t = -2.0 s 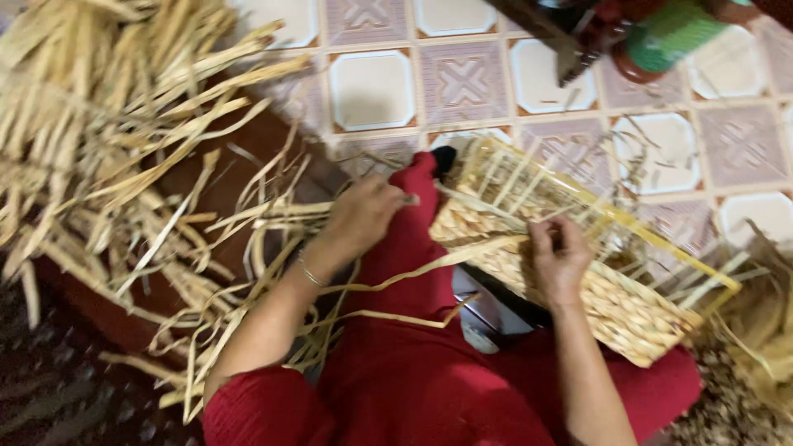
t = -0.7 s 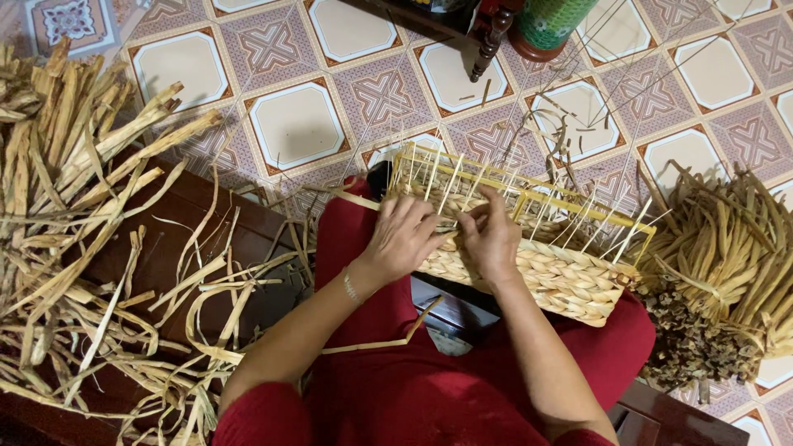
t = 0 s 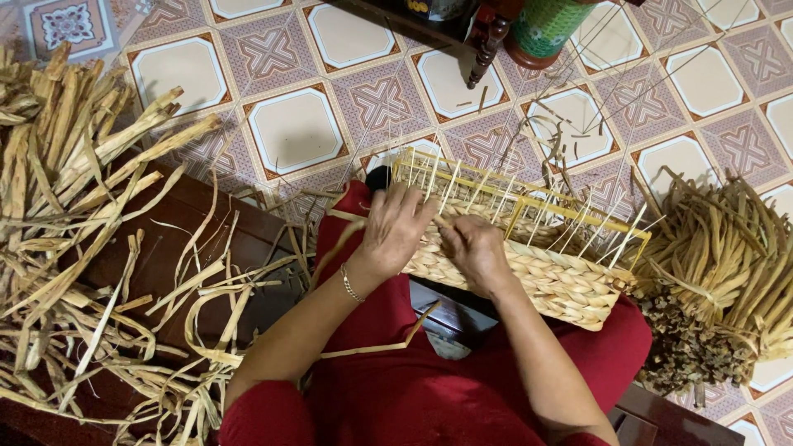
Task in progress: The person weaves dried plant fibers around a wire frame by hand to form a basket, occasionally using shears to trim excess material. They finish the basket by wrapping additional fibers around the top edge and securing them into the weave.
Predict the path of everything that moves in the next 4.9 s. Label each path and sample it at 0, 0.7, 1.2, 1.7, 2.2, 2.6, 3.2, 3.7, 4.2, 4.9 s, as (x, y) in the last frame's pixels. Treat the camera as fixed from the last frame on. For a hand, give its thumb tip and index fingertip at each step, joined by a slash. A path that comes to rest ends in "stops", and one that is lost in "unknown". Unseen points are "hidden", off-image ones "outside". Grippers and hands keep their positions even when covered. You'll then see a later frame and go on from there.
flat dried fiber strand: (347, 233) (373, 221) hidden hidden hidden hidden hidden hidden hidden hidden
left hand: (419, 206)/(430, 198) (429, 191)/(436, 200) (397, 214)/(394, 181) (374, 222)/(368, 208) (386, 220)/(401, 216) (414, 228)/(417, 225) (424, 240)/(428, 236) (390, 219)/(392, 224) (334, 203)/(329, 186) (408, 212)/(414, 204)
right hand: (441, 229)/(443, 227) (452, 223)/(447, 222) (442, 230)/(442, 230) (442, 212)/(453, 215) (437, 228)/(426, 218) (439, 219)/(441, 223) (432, 212)/(430, 219) (429, 210)/(432, 222) (438, 205)/(438, 192) (428, 218)/(425, 220)

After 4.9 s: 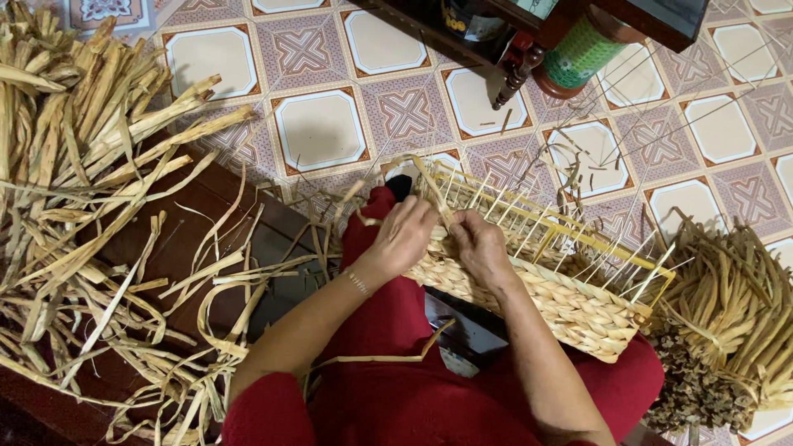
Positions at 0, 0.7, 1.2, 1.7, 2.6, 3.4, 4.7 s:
long golden fiber strand: hidden hidden hidden hidden hidden (162, 334) (314, 189)
left hand: (432, 218)/(439, 211) (429, 214)/(430, 208) (402, 213)/(394, 213) (304, 258)/(301, 260) (218, 277)/(212, 268) (195, 387)/(223, 368) (451, 224)/(449, 214)
right hand: (451, 227)/(448, 228) (443, 225)/(437, 224) (456, 216)/(450, 222) (449, 217)/(451, 216) (454, 214)/(457, 213) (458, 206)/(463, 206) (457, 232)/(462, 233)

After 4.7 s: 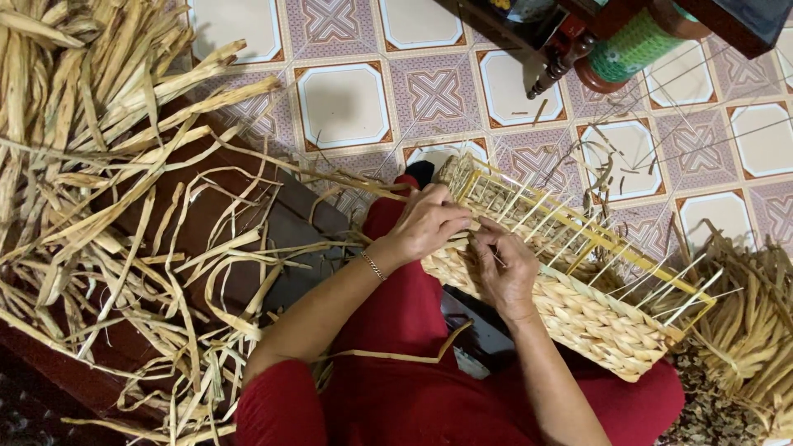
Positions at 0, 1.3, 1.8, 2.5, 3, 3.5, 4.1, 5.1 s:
long golden fiber strand: (328, 177) (326, 181) (331, 214) (344, 238) (344, 238) (341, 239) (330, 244) (354, 246)
left hand: (468, 227)/(467, 216) (452, 201)/(458, 190) (447, 207)/(456, 202) (451, 195)/(456, 185) (460, 189)/(470, 176) (448, 197)/(457, 188) (416, 176)/(426, 158) (320, 180)/(334, 178)
right hand: (475, 237)/(480, 239) (459, 210)/(462, 208) (465, 203)/(465, 207) (461, 210)/(459, 211) (465, 213)/(468, 207) (462, 212)/(466, 206) (465, 211)/(471, 204) (469, 205)/(479, 201)

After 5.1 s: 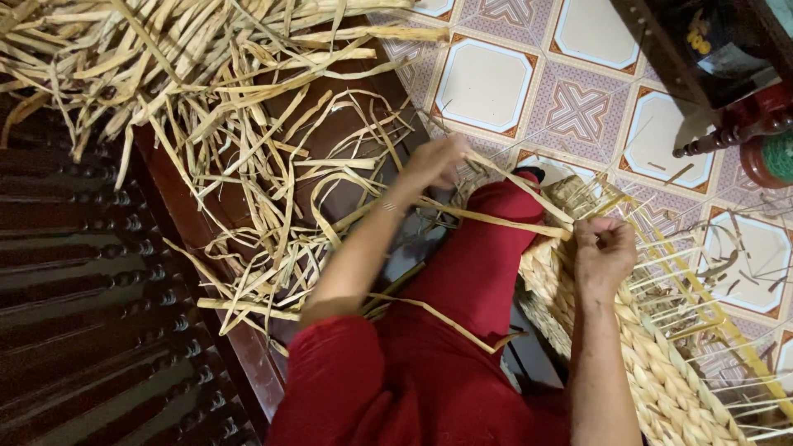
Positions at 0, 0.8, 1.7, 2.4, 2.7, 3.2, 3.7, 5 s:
woven basket with yellow wire frame: (644, 322) (647, 338) (651, 322) (654, 320) (652, 321) (653, 322) (656, 325) (660, 323)
long golden fiber strand: (452, 212) (455, 209) (441, 197) (437, 194) (436, 194) (439, 192) (433, 161) hidden
pale tapered fiber strand: hidden (394, 175) (476, 147) (478, 146) (480, 146) (503, 153) (497, 148) hidden
left hand: (459, 138)/(466, 145) (390, 195)/(392, 190) (557, 207)/(555, 208) (552, 220)/(550, 216) (554, 218)/(552, 214) (542, 227)/(547, 218) (533, 221)/(522, 217) (542, 90)/(612, 83)
right hand: (581, 224)/(594, 224) (588, 231)/(595, 222) (574, 224)/(592, 209) (580, 225)/(579, 218) (574, 226)/(587, 217) (573, 225)/(588, 212) (574, 230)/(581, 219) (574, 214)/(573, 220)

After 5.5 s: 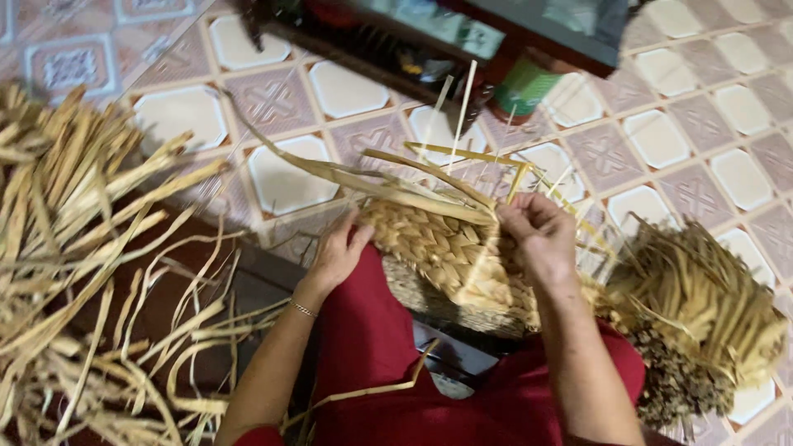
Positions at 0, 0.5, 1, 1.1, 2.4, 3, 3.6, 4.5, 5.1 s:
woven basket with yellow wire frame: (477, 248) (524, 277) (537, 276) (534, 275) (527, 268) (541, 282) (551, 281) (538, 282) (542, 286)
left hand: (369, 228)/(355, 207) (466, 305)/(448, 248) (448, 285)/(431, 250) (467, 286)/(467, 273) (586, 273)/(597, 283) (553, 285)/(561, 279) (589, 364)/(641, 383) (552, 287)/(545, 297) (549, 293)/(572, 262)
right hand: (504, 205)/(502, 216) (613, 301)/(613, 292) (619, 304)/(625, 290) (619, 302)/(623, 291) (610, 296)/(606, 299) (606, 301)/(600, 302) (592, 281)/(588, 278) (607, 311)/(601, 296) (590, 318)/(589, 307)

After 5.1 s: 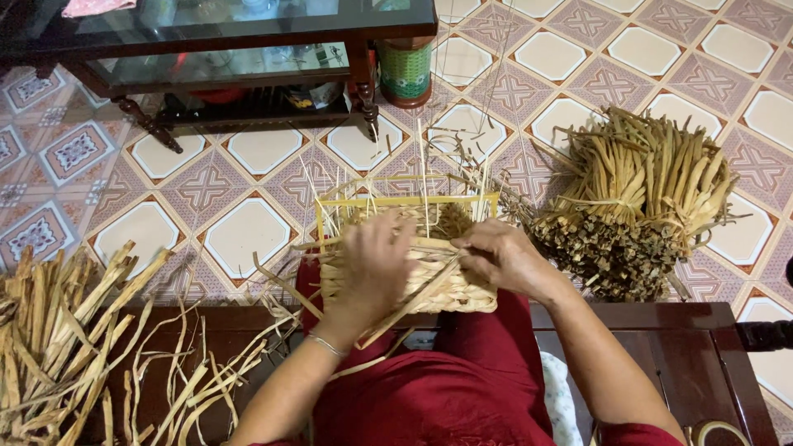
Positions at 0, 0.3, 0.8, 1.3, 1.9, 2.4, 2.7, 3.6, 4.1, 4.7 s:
left hand: (414, 256)/(410, 223) (398, 269)/(394, 273) (430, 309)/(413, 276) (391, 224)/(392, 212) (410, 221)/(419, 225) (410, 249)/(407, 220) (378, 241)/(386, 242) (375, 297)/(385, 289) (372, 235)/(367, 232) (424, 253)/(429, 236)
right hand: (459, 258)/(456, 249) (461, 231)/(464, 234) (446, 228)/(447, 220) (443, 243)/(445, 240) (453, 238)/(448, 235) (440, 248)/(438, 246) (438, 241)/(451, 250) (428, 244)/(421, 237) (427, 265)/(429, 256) (429, 276)/(436, 267)

